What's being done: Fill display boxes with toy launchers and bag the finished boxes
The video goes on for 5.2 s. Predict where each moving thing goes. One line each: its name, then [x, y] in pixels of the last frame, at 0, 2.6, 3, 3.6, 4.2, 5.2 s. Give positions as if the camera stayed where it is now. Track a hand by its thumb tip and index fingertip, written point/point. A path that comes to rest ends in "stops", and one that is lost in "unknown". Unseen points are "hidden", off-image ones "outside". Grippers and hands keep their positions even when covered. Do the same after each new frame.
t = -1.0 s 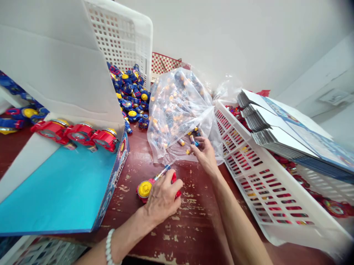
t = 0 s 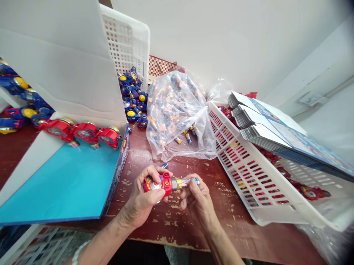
red launcher body with yellow top: [159, 184] [144, 170] stops
clear tube with blue cap: [188, 182] [170, 174] stops
red launcher body with yellow top: hidden hidden hidden [186, 186] [163, 174] [154, 190]
clear tube with blue cap: hidden hidden hidden hidden [188, 137] [187, 190]
red launcher body with yellow top: hidden hidden hidden [194, 188] [204, 177] [204, 177]
left hand: [166, 191]/[159, 184] [169, 184]/[175, 181] [168, 184]/[173, 182] [191, 197]/[189, 167] [171, 179]/[165, 167] [162, 188]/[160, 184]

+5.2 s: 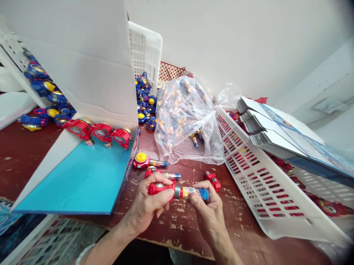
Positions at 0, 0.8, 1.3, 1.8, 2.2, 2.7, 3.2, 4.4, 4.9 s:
red launcher body with yellow top: [163, 191] [158, 189] [161, 188] [163, 189] [163, 181] hidden hidden [163, 182] [163, 182]
clear tube with blue cap: [195, 194] [189, 196] [186, 197] [184, 194] [177, 176] stops
red launcher body with yellow top: [212, 181] [212, 181] [212, 181] [212, 181] [210, 181] [164, 185] [165, 188] [168, 210] [162, 213]
clear tube with blue cap: hidden hidden hidden hidden hidden [198, 133] [190, 166] [191, 210] [191, 218]
left hand: [172, 190]/[169, 186] [171, 188]/[165, 186] [173, 191]/[169, 188] [174, 193]/[170, 190] [176, 190]/[183, 182] [164, 172]/[171, 178] [173, 179]/[171, 178] [176, 213]/[181, 211] [170, 224]/[173, 209]
right hand: [191, 193]/[194, 189] [185, 195]/[187, 191] [183, 200]/[181, 192] [187, 192]/[182, 192] [205, 181]/[209, 171] [195, 138]/[195, 135] [193, 163]/[187, 164] [188, 211]/[185, 214] [187, 220]/[184, 215]

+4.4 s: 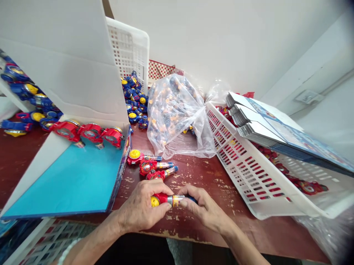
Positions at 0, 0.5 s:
red launcher body with yellow top: [160, 200] [154, 204]
left hand: [169, 203]/[174, 201] [164, 214]/[166, 200]
right hand: [180, 201]/[178, 204] [179, 208]/[177, 205]

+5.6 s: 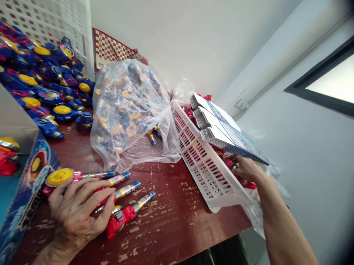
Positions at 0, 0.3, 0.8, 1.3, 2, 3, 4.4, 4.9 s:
red launcher body with yellow top: [100, 202] [100, 202] [63, 220] [61, 226] stops
clear tube with blue cap: [128, 189] [128, 189] [108, 193] [102, 197] stops
red launcher body with yellow top: [232, 162] [224, 173] [140, 179] [150, 198] [126, 198] [110, 215] [127, 185] [127, 185]
clear tube with blue cap: hidden hidden hidden [153, 134] [155, 205] [142, 223] [146, 180] [146, 180]
red launcher body with yellow top: hidden [237, 177] [196, 181] [162, 184] [162, 184] [162, 184] [162, 184] [169, 194]
red launcher body with yellow top: hidden [251, 169] [200, 168] [160, 168] stops
left hand: [110, 193]/[113, 191] [142, 222]/[146, 207] [114, 210]/[124, 197] [151, 201]/[150, 181] [139, 184]/[130, 180] [127, 209]/[121, 209] [124, 180]/[126, 171] [170, 205]/[166, 187]
right hand: [232, 168]/[233, 158] [221, 177]/[221, 163] [145, 181]/[145, 164] [147, 140]/[150, 138] [153, 213]/[151, 201] [139, 227]/[139, 228] [143, 129]/[145, 125] [148, 142]/[149, 140]

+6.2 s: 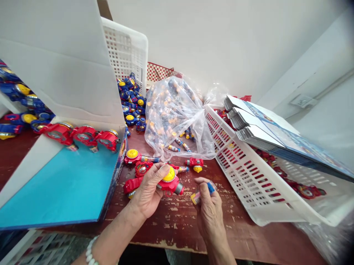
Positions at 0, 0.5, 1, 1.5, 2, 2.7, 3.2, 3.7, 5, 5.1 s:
red launcher body with yellow top: [169, 180] [163, 185] [160, 184] [163, 186] [169, 190] [175, 185] [181, 188] stops
clear tube with blue cap: [202, 194] [194, 198] [188, 196] [184, 201] [187, 210] [183, 173] [186, 174] stops
red launcher body with yellow top: [195, 163] [195, 163] [195, 163] [195, 163] [195, 163] [194, 162] [173, 173] [155, 175] [157, 200] [156, 203]
clear tube with blue cap: hidden hidden hidden hidden hidden hidden hidden [187, 140] [187, 193] [187, 197]
left hand: [170, 166]/[167, 167] [168, 177]/[168, 175] [166, 177]/[166, 175] [168, 183]/[169, 179] [177, 190]/[177, 184] [183, 192]/[188, 192] [175, 168]/[174, 163] [159, 160]/[160, 160] [173, 196]/[174, 191] [172, 201]/[174, 196]
right hand: [198, 182]/[195, 182] [184, 197]/[190, 191] [182, 199]/[188, 182] [181, 204]/[179, 198] [186, 197]/[183, 206] [195, 167]/[195, 156] [182, 172]/[181, 156] [184, 144]/[184, 141] [185, 199]/[177, 188] [185, 205]/[177, 193]

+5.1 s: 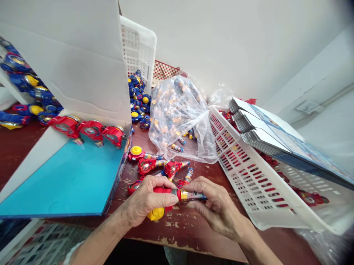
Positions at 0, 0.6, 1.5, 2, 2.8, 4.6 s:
red launcher body with yellow top: [161, 200] [169, 207] [177, 206] [179, 200] [190, 193] hidden
clear tube with blue cap: [192, 196] [194, 205] [200, 205] [195, 200] [201, 192] hidden
left hand: [178, 199]/[178, 195] [182, 210]/[182, 207] [183, 204]/[180, 201] [184, 202]/[182, 197] [190, 194]/[188, 192] [191, 191]/[188, 184]
right hand: [190, 204]/[182, 192] [185, 210]/[183, 205] [193, 210]/[189, 206] [199, 196]/[196, 208] [207, 191]/[201, 193] unknown

